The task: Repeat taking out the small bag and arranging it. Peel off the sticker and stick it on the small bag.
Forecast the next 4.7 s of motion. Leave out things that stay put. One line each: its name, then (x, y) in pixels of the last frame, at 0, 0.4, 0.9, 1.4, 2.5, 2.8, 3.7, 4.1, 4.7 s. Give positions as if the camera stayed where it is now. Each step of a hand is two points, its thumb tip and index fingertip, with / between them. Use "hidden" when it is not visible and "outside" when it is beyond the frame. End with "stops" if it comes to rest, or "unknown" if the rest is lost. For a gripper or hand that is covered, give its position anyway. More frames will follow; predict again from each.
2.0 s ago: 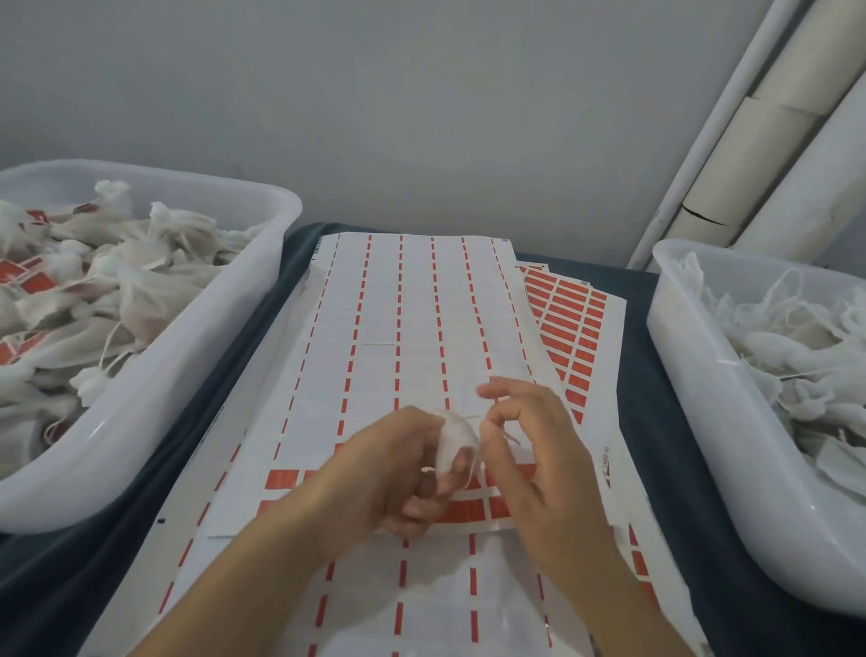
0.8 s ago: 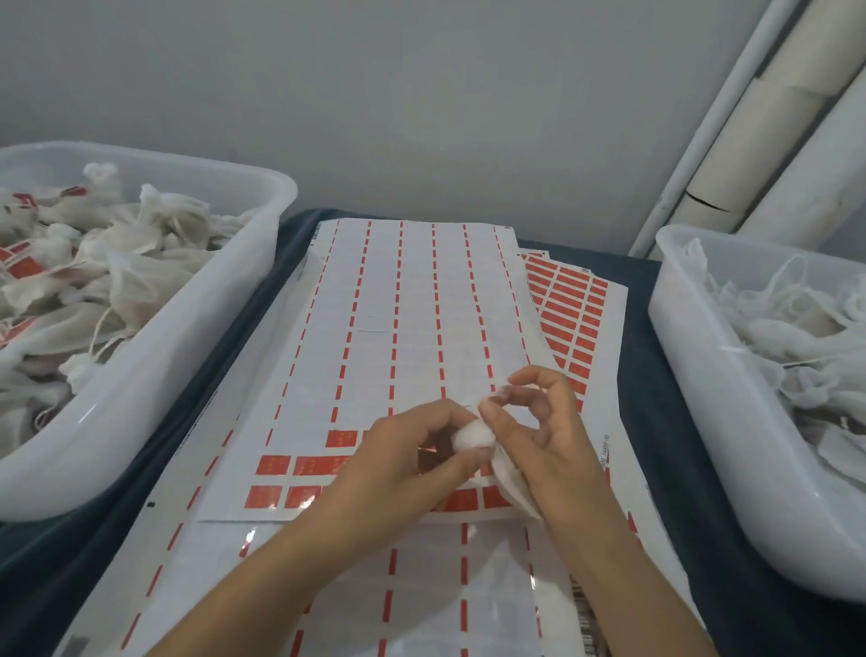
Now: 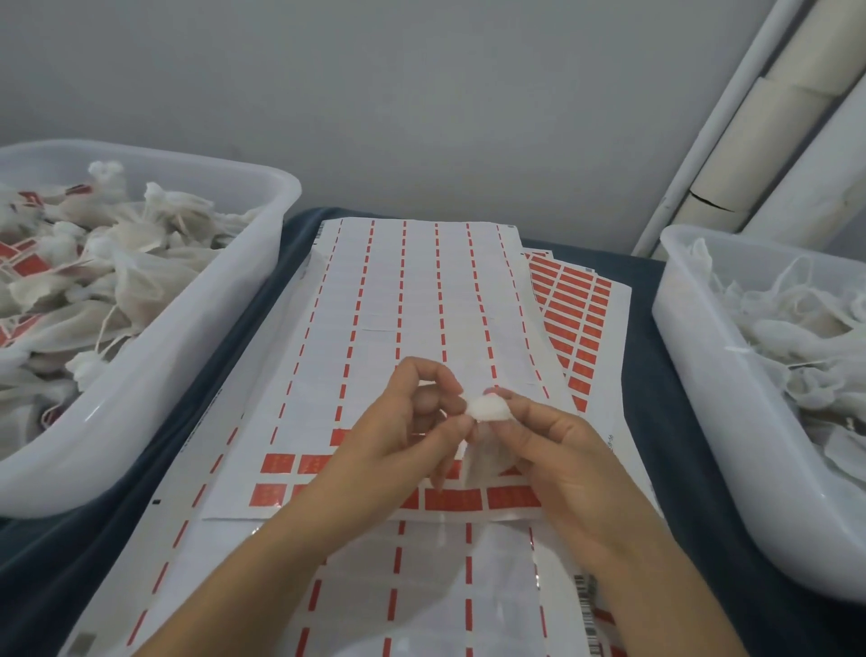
small white drawstring bag: (486, 436) (482, 451) (491, 439) (505, 462) (461, 455) (448, 453) (436, 456) (433, 455) (424, 444)
white sheet of red stickers: (419, 355) (419, 355) (419, 355) (419, 355) (427, 353) (418, 340) (405, 336) stops
red two-panel sticker: hidden hidden hidden hidden (535, 418) (535, 418) (482, 410) (479, 410) (464, 421)
left hand: (474, 414)/(464, 386) (479, 404)/(466, 367) (485, 423)/(488, 418) (415, 374)/(411, 376) (539, 464)/(535, 408) (529, 444)/(527, 384) (499, 434)/(487, 406) (495, 427)/(486, 400) (491, 414)/(480, 412)
right hand: (490, 413)/(469, 397) (488, 417)/(464, 398) (497, 422)/(466, 407) (497, 423)/(473, 374) (568, 429)/(584, 320) (535, 425)/(528, 344) (499, 437)/(486, 406) (495, 436)/(484, 404) (499, 438)/(490, 400)

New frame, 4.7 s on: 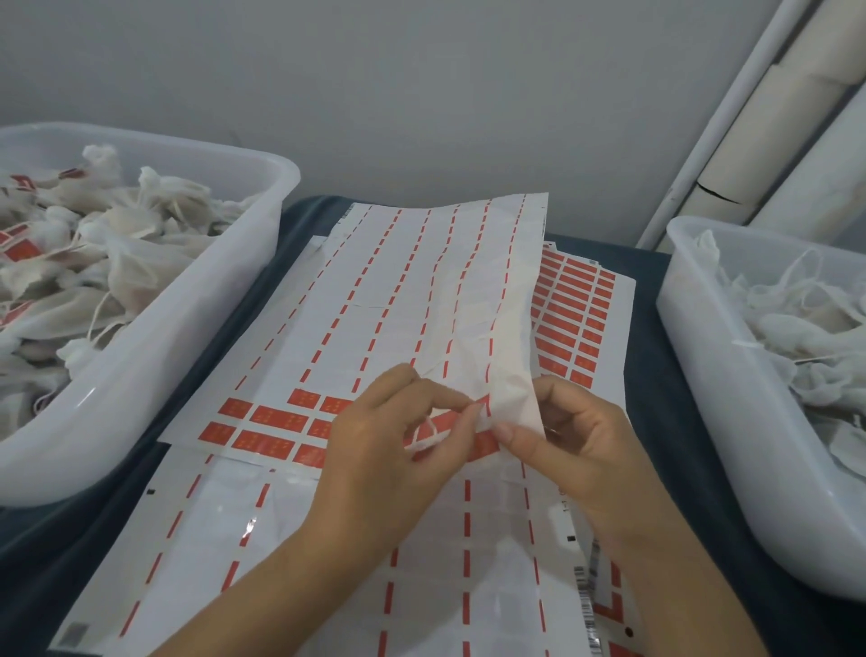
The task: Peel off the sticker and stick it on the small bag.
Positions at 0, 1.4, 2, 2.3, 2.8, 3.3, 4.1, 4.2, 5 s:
small white drawstring bag: (422, 436) hidden hidden hidden hidden hidden (413, 485) (420, 486) hidden
red two-panel sticker: (463, 413) (522, 315) (585, 288) (520, 360) (491, 410) (489, 408) (478, 400) (488, 410) (489, 407)
left hand: (491, 406)/(479, 405) (487, 457)/(482, 356) (474, 389)/(479, 408) (473, 399)/(479, 410) (483, 411)/(491, 417) (484, 409)/(493, 419) (479, 400)/(491, 420) (486, 410)/(498, 420) (507, 421)/(484, 381)
right hand: (498, 431)/(490, 392) (448, 450)/(500, 331) (508, 405)/(558, 314) (537, 399)/(516, 357) (504, 418)/(497, 410) (496, 418)/(494, 404) (512, 411)/(499, 402) (518, 406)/(507, 401) (503, 414)/(514, 364)

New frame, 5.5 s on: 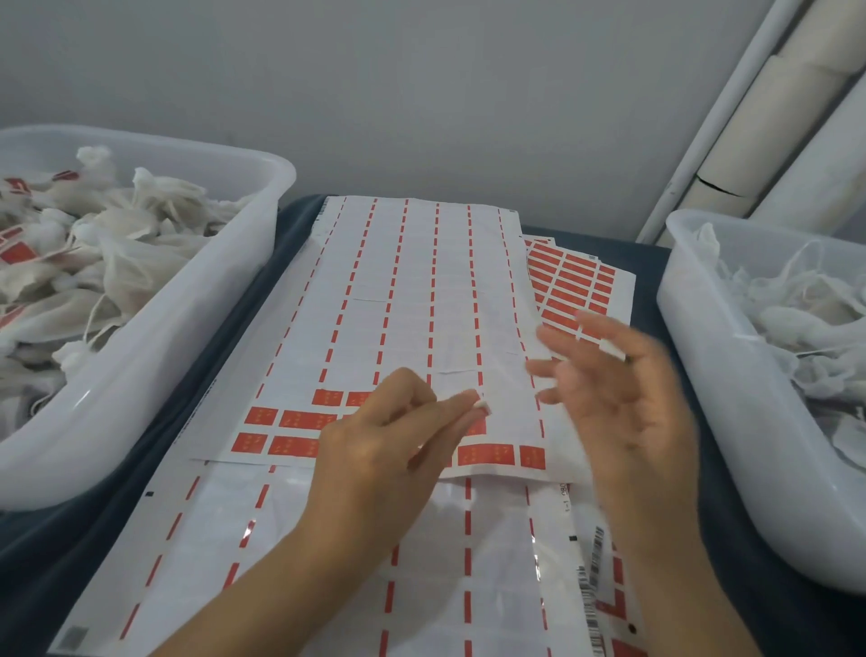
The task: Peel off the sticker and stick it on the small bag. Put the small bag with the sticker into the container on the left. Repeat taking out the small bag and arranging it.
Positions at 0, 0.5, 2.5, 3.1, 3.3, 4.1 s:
small white drawstring bag: hidden (429, 492) hidden (116, 240) stops
red two-panel sticker: (482, 406) (482, 397) hidden (9, 252) stops
small white drawstring bag: hidden hidden hidden hidden outside (437, 438)
left hand: (494, 419)/(489, 389) (475, 404)/(483, 385) unknown
right hand: (556, 362)/(567, 319) (504, 417)/(483, 397) unknown

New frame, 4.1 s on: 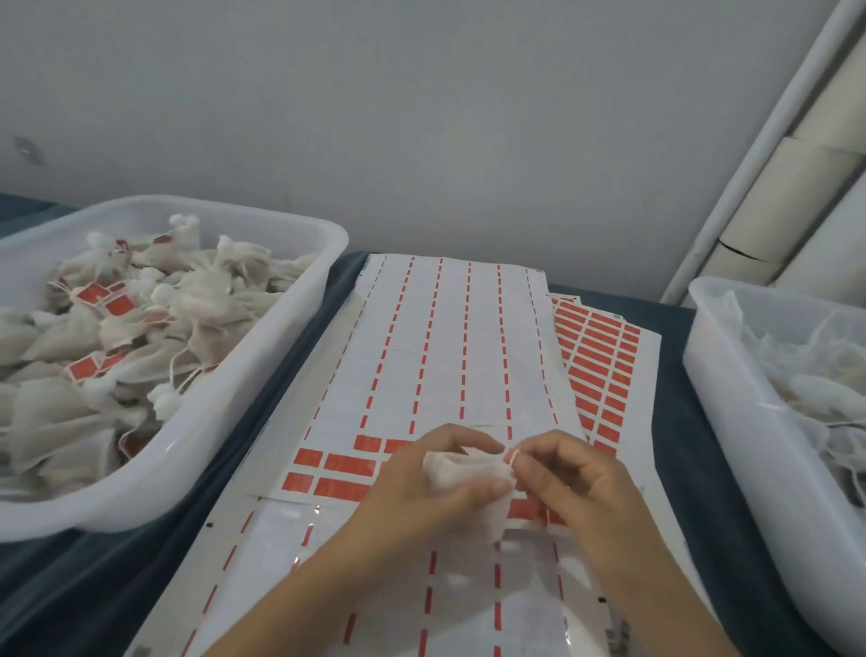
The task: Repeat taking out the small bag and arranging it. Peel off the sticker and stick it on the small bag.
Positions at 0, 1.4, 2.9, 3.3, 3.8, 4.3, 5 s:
small white drawstring bag: (472, 488) (434, 433) (517, 507) (508, 512) (522, 521) (408, 479) (389, 494)
left hand: (521, 466)/(507, 446) (444, 413)/(456, 457) (495, 479)/(486, 454) (500, 462)/(485, 413) (451, 429)/(469, 462) (426, 404)/(454, 431) (537, 494)/(537, 444)
right hand: (517, 464)/(505, 461) (522, 482)/(505, 481) (505, 492)/(487, 470) (509, 473)/(475, 464) (502, 497)/(501, 424) (601, 436)/(609, 424) (554, 474)/(529, 440)

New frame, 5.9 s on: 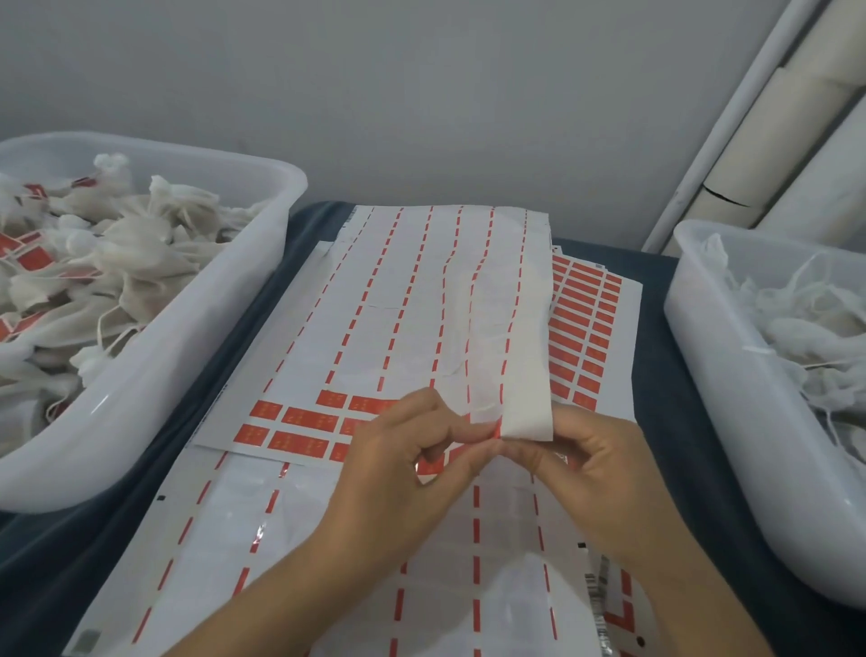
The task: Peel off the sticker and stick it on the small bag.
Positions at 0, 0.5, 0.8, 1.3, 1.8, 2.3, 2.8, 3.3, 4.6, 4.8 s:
small white drawstring bag: hidden hidden (409, 473) (411, 467) (413, 461) (403, 491) (407, 488) (405, 499) (405, 495) (400, 494)
red two-panel sticker: (487, 431) (441, 390) (489, 427) (540, 321) (552, 317) (528, 346) (483, 417) (480, 419) (475, 429) (457, 405)
left hand: (500, 450)/(503, 432) (440, 390)/(439, 378) (499, 417)/(491, 398) (521, 468)/(502, 459) (485, 435)/(484, 427) (455, 411)/(459, 419) (467, 419)/(471, 433) (470, 416)/(472, 431) (481, 426)/(475, 431) (455, 411)/(461, 418)
right hand: (498, 457)/(497, 402) (540, 458)/(520, 398) (537, 409)/(514, 466) (510, 422)/(525, 344) (514, 421)/(539, 342) (527, 399)/(529, 360) (496, 434)/(483, 423) (492, 435)/(486, 420) (494, 440)/(482, 427) (533, 395)/(543, 339)

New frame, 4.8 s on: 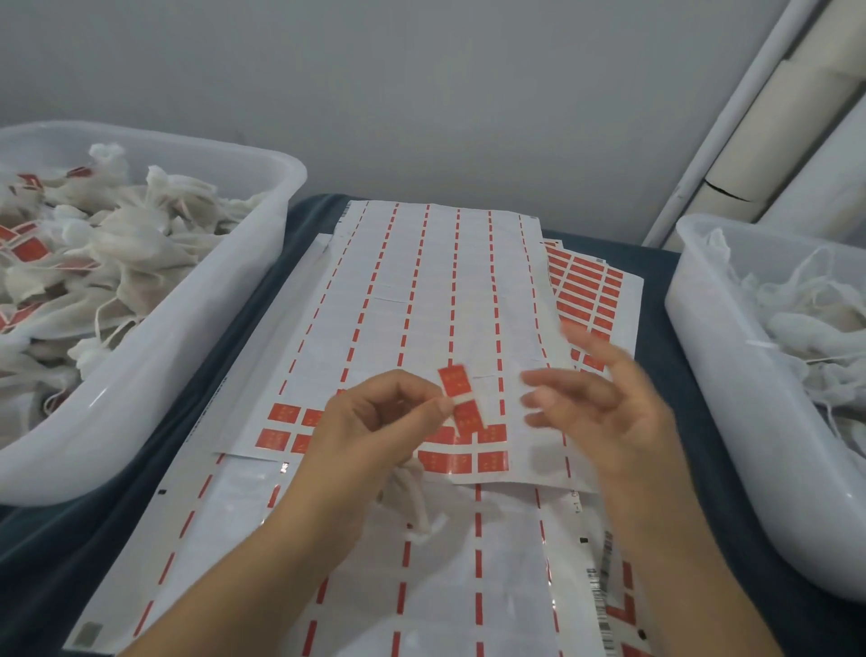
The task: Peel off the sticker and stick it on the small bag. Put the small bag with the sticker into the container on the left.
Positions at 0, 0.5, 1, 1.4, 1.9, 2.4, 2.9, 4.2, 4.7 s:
small white drawstring bag: (403, 488) (407, 495) (410, 498) (331, 436) (356, 456) (384, 478) (416, 504) hidden (106, 219)
red two-panel sticker: (461, 398) (479, 413) (484, 420) (481, 416) (479, 413) (490, 413) (478, 408) hidden hidden
left hand: (459, 405)/(465, 412) (468, 415)/(478, 417) (479, 424)/(486, 424) (513, 460)/(486, 400) (484, 425)/(485, 382) (498, 423)/(496, 391) (471, 411)/(492, 395) unknown
right hand: (538, 390)/(548, 333) (512, 417)/(485, 389) (511, 422)/(492, 399) (504, 416)/(480, 414) (502, 419)/(490, 413) (496, 409)/(495, 398) (496, 430)/(483, 412) outside (770, 352)/(771, 362)

